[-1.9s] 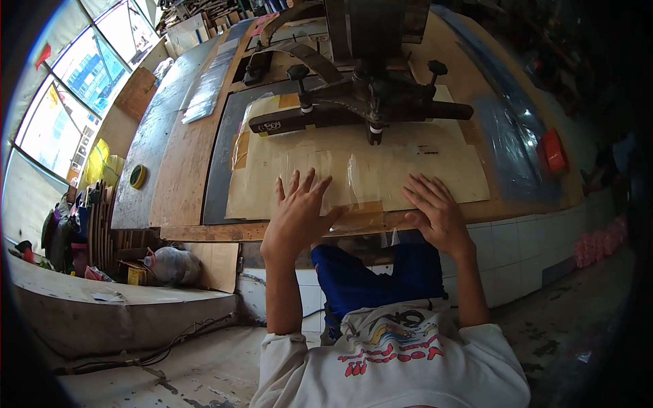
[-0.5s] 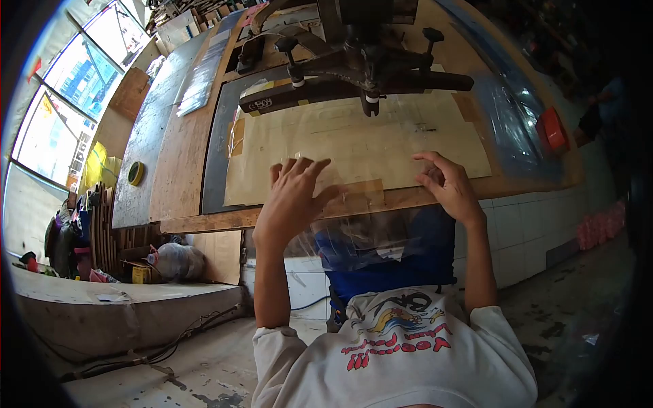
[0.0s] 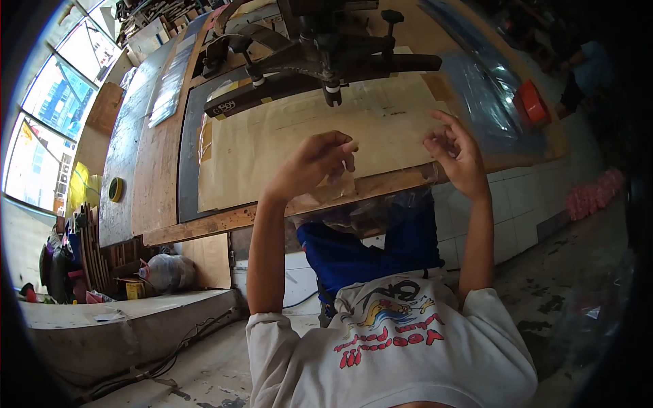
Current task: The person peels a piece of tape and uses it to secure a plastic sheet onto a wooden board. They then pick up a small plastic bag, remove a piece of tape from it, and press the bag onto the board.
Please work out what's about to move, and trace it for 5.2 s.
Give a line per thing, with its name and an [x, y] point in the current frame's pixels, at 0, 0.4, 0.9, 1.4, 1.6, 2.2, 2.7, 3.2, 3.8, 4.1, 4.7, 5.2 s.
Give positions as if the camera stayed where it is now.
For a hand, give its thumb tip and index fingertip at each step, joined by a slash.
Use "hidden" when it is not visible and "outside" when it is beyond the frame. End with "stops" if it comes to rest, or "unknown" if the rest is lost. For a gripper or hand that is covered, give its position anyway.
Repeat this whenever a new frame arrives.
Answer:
clear plastic bag: [372, 184] [363, 182] [351, 187] [350, 176] [355, 198] [363, 208] [364, 210] [352, 199] [325, 173] [331, 187] [327, 180] [346, 186]
left hand: [352, 145]/[353, 157] [350, 138]/[356, 154] [334, 148]/[332, 170] [328, 159]/[337, 177] [338, 175]/[347, 192] [338, 177]/[358, 200] [334, 185]/[357, 208] [321, 170]/[334, 187] [277, 148]/[265, 131] [307, 180]/[293, 152] [325, 182]/[305, 147] [340, 186]/[331, 150]
right hand: [427, 142]/[428, 113] [399, 139]/[392, 117] [357, 180]/[353, 172] [357, 183]/[359, 178] [356, 192]/[354, 193] [372, 201]/[369, 208] [373, 207]/[372, 214] [390, 154]/[396, 137] [379, 122]/[388, 99] [369, 157]/[360, 137] [354, 165]/[347, 135] [375, 155]/[368, 135]

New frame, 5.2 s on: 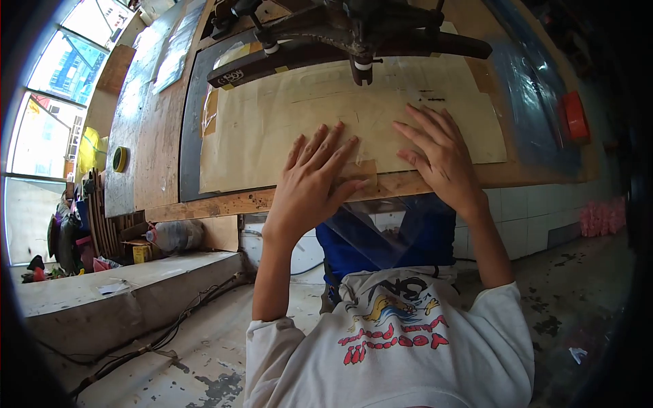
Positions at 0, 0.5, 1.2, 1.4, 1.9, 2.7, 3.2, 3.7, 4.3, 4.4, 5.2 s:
clear plastic bag: [367, 184] [348, 187] [342, 156] [344, 154] [337, 145] [331, 135] [330, 131] [334, 122] [329, 121] stops
left hand: [360, 183]/[354, 139] [251, 186]/[218, 174] [285, 165]/[262, 144] [307, 157]/[279, 121] [310, 151]/[270, 107] [310, 140]/[283, 99] [309, 142]/[281, 101] [306, 141]/[280, 99] [308, 141]/[280, 100] [306, 141]/[280, 99] [364, 226]/[358, 189]
right hand: [405, 151]/[400, 126] [410, 171]/[405, 140] [414, 145]/[403, 121] [408, 131]/[401, 105] [407, 118]/[404, 89] [404, 118]/[403, 92] [406, 115]/[404, 93] [407, 116]/[405, 93] [408, 117]/[405, 92] [408, 117]/[406, 93] [423, 189]/[423, 163]

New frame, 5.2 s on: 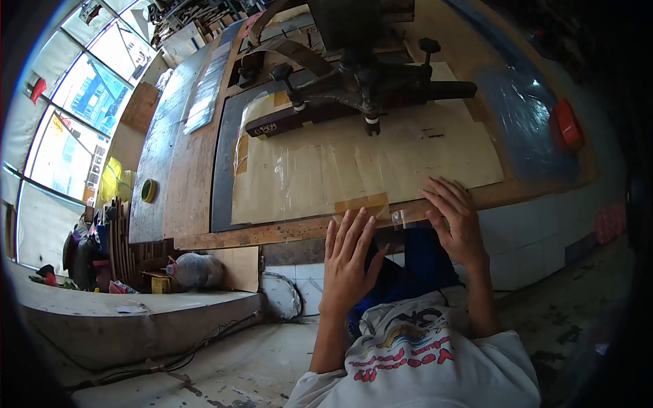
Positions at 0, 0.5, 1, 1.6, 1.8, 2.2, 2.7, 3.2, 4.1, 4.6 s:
clear plastic bag: [342, 161] [342, 161] [342, 161] [342, 161] [342, 161] [342, 161] [342, 161] [342, 161] [342, 161] [355, 166]
left hand: [379, 250]/[372, 216] [265, 247]/[247, 249] [273, 231]/[254, 228] [267, 233]/[257, 230] [273, 234]/[256, 230] [273, 234]/[257, 230] [270, 233]/[262, 231] [270, 232]/[262, 230] [339, 192]/[333, 157] [356, 208]/[347, 164]
right hand: [428, 213]/[426, 191] [437, 247]/[436, 243] [413, 254]/[412, 242] [413, 250]/[414, 241] [413, 250]/[413, 240] [413, 249]/[413, 240] [414, 248]/[413, 239] [414, 247]/[414, 239] [431, 173]/[428, 150] [411, 185]/[404, 158]

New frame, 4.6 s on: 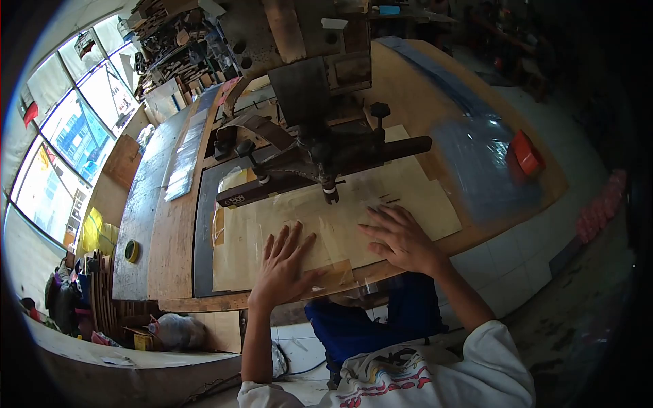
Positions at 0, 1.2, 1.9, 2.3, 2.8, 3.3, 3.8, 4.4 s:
clear plastic bag: [321, 235] [324, 234] [324, 236] [319, 240] [314, 249] [329, 238] [314, 246] [348, 246]
left hand: [323, 273]/[312, 235] [303, 237]/[288, 206] [310, 231]/[303, 201] [306, 224]/[299, 202] [301, 221]/[298, 206] [302, 226]/[307, 208] [288, 223]/[291, 212] [338, 267]/[336, 214]
right hand: [371, 248]/[363, 225] [372, 252]/[361, 242] [364, 247]/[361, 234] [362, 264]/[360, 260] [323, 268]/[317, 241] [371, 255]/[366, 250] [318, 250]/[323, 212] [400, 250]/[396, 245]

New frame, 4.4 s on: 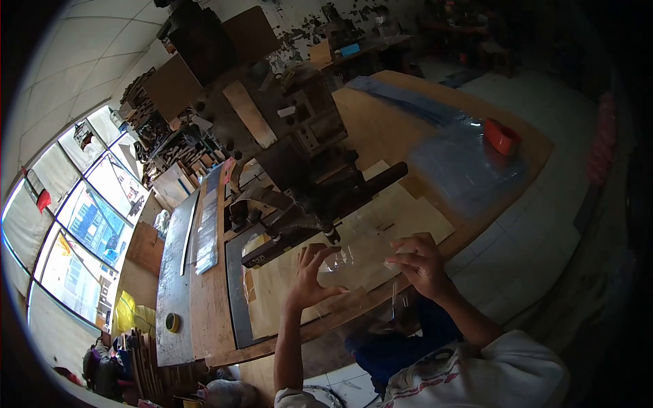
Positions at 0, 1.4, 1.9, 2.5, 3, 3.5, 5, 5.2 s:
clear plastic bag: [362, 275] [376, 289] [379, 294] [383, 295] [412, 314] [417, 323] [422, 329] [422, 328]
left hand: [350, 291]/[337, 249] [365, 259]/[366, 261] [329, 267]/[336, 269] [363, 273]/[361, 268] [373, 310]/[379, 308] [425, 339]/[421, 331] stops
right hand: [397, 263]/[388, 259] [386, 277]/[389, 272] [403, 287]/[400, 288] [403, 286]/[392, 289] [435, 310]/[430, 310] [429, 335]/[406, 315] [422, 323]/[416, 323] [420, 320]/[416, 319]

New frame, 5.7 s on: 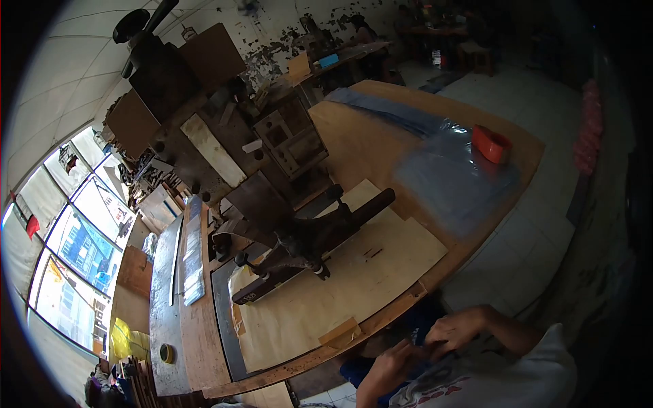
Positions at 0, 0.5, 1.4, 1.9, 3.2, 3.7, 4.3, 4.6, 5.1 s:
clear plastic bag: [423, 352] [419, 309] [428, 322] [419, 327] [430, 296] [419, 297] [427, 287] [426, 290] [439, 270]
left hand: [419, 359]/[419, 352] [429, 320]/[424, 310] [429, 323]/[426, 324] [416, 332]/[422, 334] [410, 311]/[419, 304] [385, 322]/[396, 311] [414, 332]/[394, 300] [447, 308]/[404, 270] [447, 281]/[403, 246]
right hand: [430, 361]/[428, 356] [433, 314]/[432, 311] [435, 326]/[433, 322] [421, 335]/[422, 331] [461, 268]/[460, 270] [460, 260]/[458, 259] [464, 257]/[457, 247] [454, 287]/[442, 273] [481, 218]/[468, 222]

